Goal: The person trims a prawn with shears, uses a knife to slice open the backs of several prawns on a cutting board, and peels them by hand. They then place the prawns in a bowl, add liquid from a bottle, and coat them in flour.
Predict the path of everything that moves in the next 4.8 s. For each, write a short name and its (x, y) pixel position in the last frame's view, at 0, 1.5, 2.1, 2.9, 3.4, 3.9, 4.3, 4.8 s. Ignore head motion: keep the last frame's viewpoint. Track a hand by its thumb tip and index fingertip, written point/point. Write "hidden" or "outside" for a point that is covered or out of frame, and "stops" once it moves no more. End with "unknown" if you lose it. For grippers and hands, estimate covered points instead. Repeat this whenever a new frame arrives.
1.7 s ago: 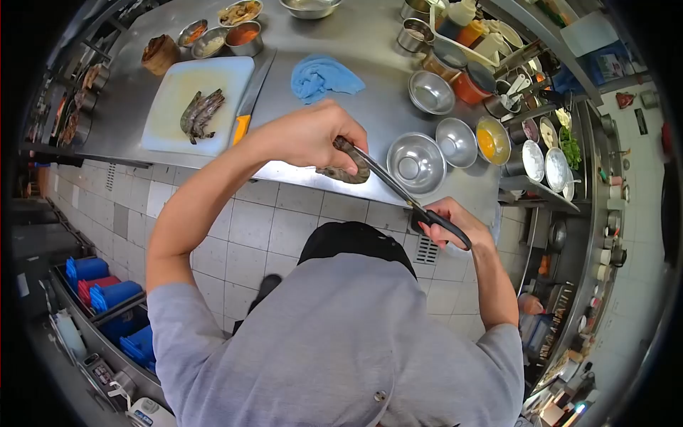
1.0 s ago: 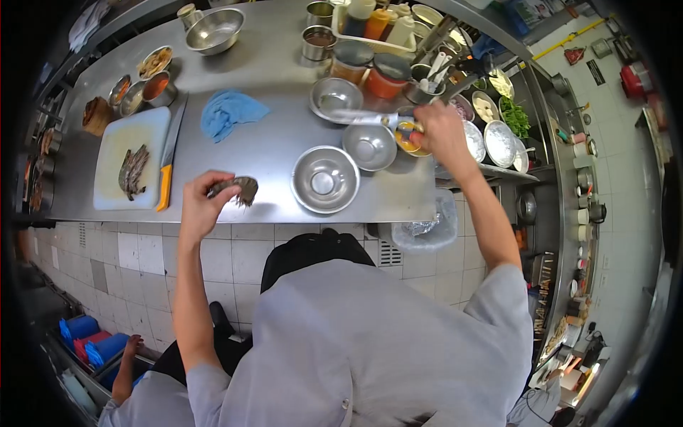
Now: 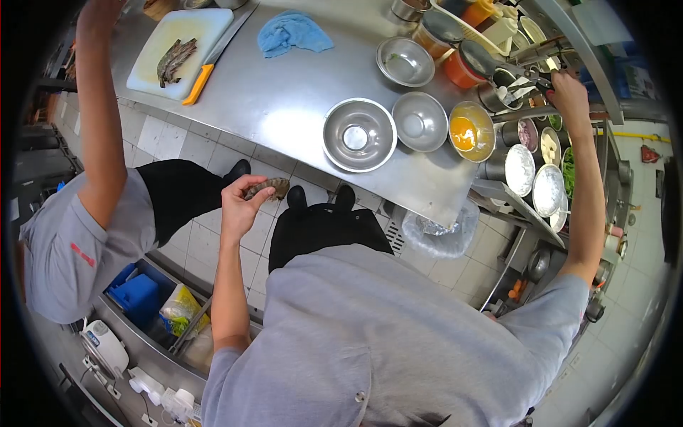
raw grey prawn: (271, 187) (209, 231) (184, 238) (137, 159) (118, 54) (170, 51) (178, 48) (178, 48)
steel mixing bowl: (359, 135) (395, 191) (484, 241) (282, 76) (275, 54) stops
orange-handled chef's knife: (216, 56) (216, 56) (216, 56) (216, 56) (216, 56) (216, 56) (215, 70) (219, 65)
left hand: (271, 189)/(267, 181) (211, 225)/(208, 217) (199, 233)/(196, 227) (154, 157)/(153, 155) (133, 54)/(130, 56) (170, 67)/(168, 61) (164, 61)/(162, 53) (189, 71)/(192, 57)
right hand: (553, 91)/(557, 84) (384, 234)/(387, 228) (481, 252)/(473, 241) (273, 109)/(275, 100) (197, 82)/(210, 67) (195, 72)/(215, 54) (195, 72)/(218, 52) (198, 77)/(204, 72)

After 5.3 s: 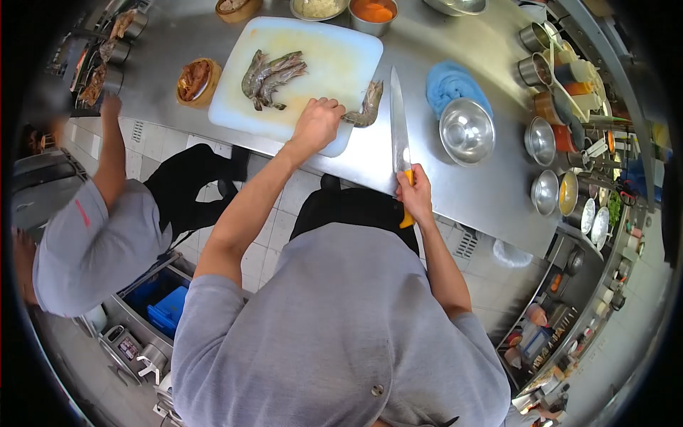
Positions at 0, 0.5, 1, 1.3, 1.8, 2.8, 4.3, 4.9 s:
raw grey prawn: (369, 107) (387, 106) (331, 105) (310, 103) (319, 99) (315, 99) (310, 98) (309, 102)
orange-handled chef's knife: (401, 147) (412, 163) (408, 163) (380, 172) (376, 169) (366, 163) (363, 170) (360, 181)
left hand: (337, 121)/(337, 117) (378, 128)/(377, 124) (318, 129)/(312, 126) (318, 118)/(304, 109) (321, 115)/(310, 108) (316, 122)/(310, 115) (314, 120)/(311, 116) (311, 125)/(307, 124)
right hand: (400, 173)/(402, 174) (416, 185)/(416, 185) (422, 194)/(422, 184) (399, 196)/(397, 173) (396, 194)/(391, 171) (382, 182)/(377, 158) (378, 191)/(374, 168) (375, 202)/(371, 179)

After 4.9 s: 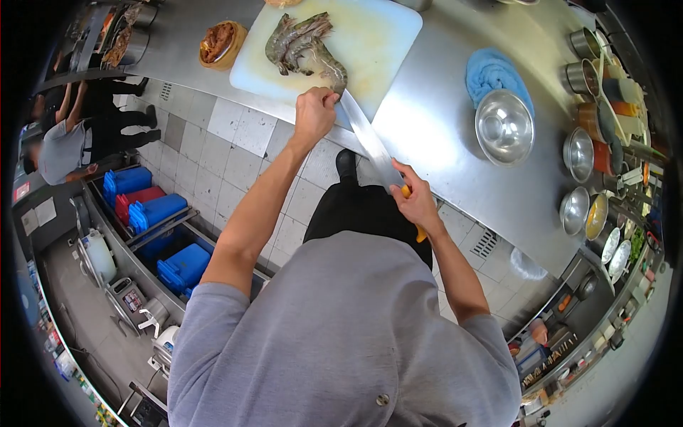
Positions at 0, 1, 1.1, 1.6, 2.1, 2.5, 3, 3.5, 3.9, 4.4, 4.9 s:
raw grey prawn: (333, 70) (333, 81) (338, 80) (339, 78) (332, 70) (327, 66) (325, 64) (339, 76) (344, 77) (337, 75) (344, 79)
orange-handled chef's knife: (382, 162) (383, 157) (387, 159) (436, 160) (445, 123) stops
left hand: (335, 96)/(331, 94) (343, 70)/(321, 68) (342, 72)/(325, 66) (340, 77)/(323, 65) (337, 75)/(323, 66) (330, 73)/(322, 69) (332, 71)/(323, 68) (337, 68)/(331, 68) (335, 68)/(325, 68) (333, 67)/(329, 73) (334, 69)/(322, 67)
right hand: (395, 187)/(394, 162) (403, 196)/(398, 168) (406, 197)/(403, 170) (437, 189)/(445, 168) (351, 104)/(349, 94) (341, 87)/(340, 84) (339, 90)/(340, 80) (370, 99)/(368, 101) (400, 134)/(404, 126) (369, 105)/(370, 102) (387, 124)/(387, 123)

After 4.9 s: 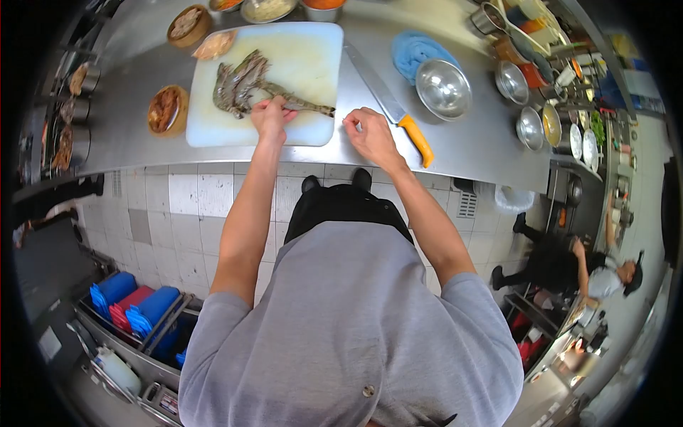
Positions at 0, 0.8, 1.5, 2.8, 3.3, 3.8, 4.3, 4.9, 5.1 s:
raw grey prawn: (295, 102) (282, 99) (285, 103) (266, 104) (334, 98) (441, 92) (428, 77) (293, 41) (293, 41)
steel mixing bowl: (443, 90) (443, 90) (443, 90) (443, 90) (443, 90) (443, 90) (438, 78) (301, 35) (301, 35)
orange-handled chef's knife: (394, 110) (394, 110) (394, 110) (394, 110) (394, 110) (394, 110) (394, 110) (381, 93) (389, 103)
raw grey prawn: hidden hidden hidden hidden hidden hidden (246, 80) (257, 85) (276, 99)
left hand: (283, 97)/(271, 100) (274, 100)/(276, 96) (300, 113)/(282, 94) (267, 118)/(261, 90) (333, 109)/(329, 86) (417, 107)/(409, 85) (246, 91)/(236, 82) (257, 100)/(248, 91) (282, 121)/(274, 111)
right hand: (350, 124)/(350, 123) (465, 222)/(464, 221) (311, 120)/(311, 106) (285, 110)/(285, 100) (357, 106)/(358, 92) (452, 95)/(456, 87) (451, 96)/(452, 88) (376, 91)/(389, 66) (392, 117)/(399, 95)

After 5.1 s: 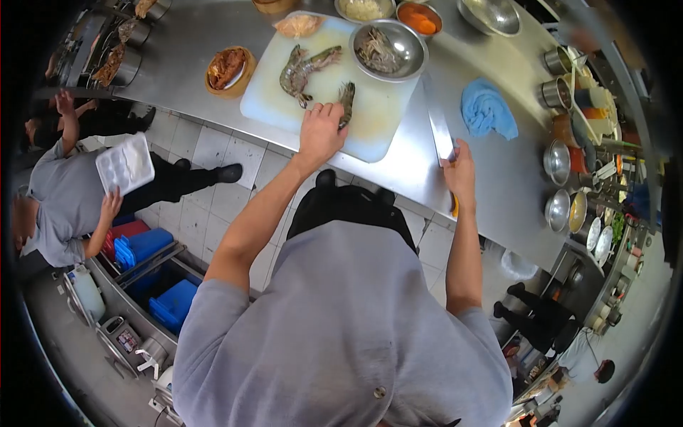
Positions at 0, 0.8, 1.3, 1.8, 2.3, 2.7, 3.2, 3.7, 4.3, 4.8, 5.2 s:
orange-handled chef's knife: (444, 144) (394, 184) (391, 183) (388, 177) (381, 171) (380, 176) (371, 172) (369, 178) (365, 182) (394, 188) (437, 162)
raw grey prawn: (346, 105) (350, 109) (350, 107) (349, 106) (342, 107) (336, 103) (324, 101) (322, 102) (318, 102) (315, 106) (314, 106)
left hand: (344, 127)/(340, 116) (354, 127)/(344, 119) (353, 125)/(343, 120) (352, 123)/(344, 120) (343, 130)/(337, 124) (340, 126)/(335, 121) (332, 125)/(329, 122) (327, 129)/(325, 127) (328, 126)/(323, 131) (321, 106)/(305, 100) (314, 109)/(301, 99)
right hand: (444, 160)/(457, 142) (407, 205)/(408, 184) (406, 207)/(408, 187) (402, 201)/(403, 179) (394, 190)/(393, 169) (391, 194)/(390, 173) (385, 193)/(384, 172) (381, 200)/(380, 180) (380, 203)/(378, 181) (410, 212)/(412, 190) (439, 175)/(445, 162)

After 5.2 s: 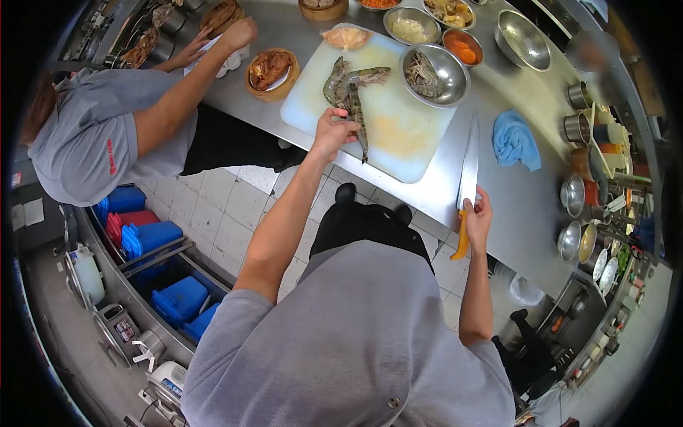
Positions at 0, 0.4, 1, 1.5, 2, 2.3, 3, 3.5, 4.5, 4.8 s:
orange-handled chef's knife: (467, 189) (477, 149) (477, 149) (477, 149) (477, 149) (477, 149) (477, 149) (477, 149) (479, 147) (484, 152)
raw grey prawn: (359, 122) (357, 117) (354, 111) (326, 76) (314, 59) (311, 60) (294, 72) (385, 62) (440, 81) (440, 81)
left hand: (359, 125)/(346, 113) (360, 124)/(346, 115) (344, 113)/(333, 97) (333, 100)/(305, 76) (328, 80)/(291, 65) (323, 79)/(285, 63) (288, 71)/(262, 68) (391, 61)/(370, 36) (356, 91)/(348, 78) (352, 93)/(347, 80)
right hand: (469, 202)/(475, 189) (364, 137)/(371, 126) (424, 148)/(429, 139) (331, 82)/(338, 78) (327, 71)/(332, 66) (328, 76)/(333, 70) (393, 109)/(396, 110) (499, 292)/(505, 294) (480, 167)/(491, 152) (480, 177)/(492, 165)

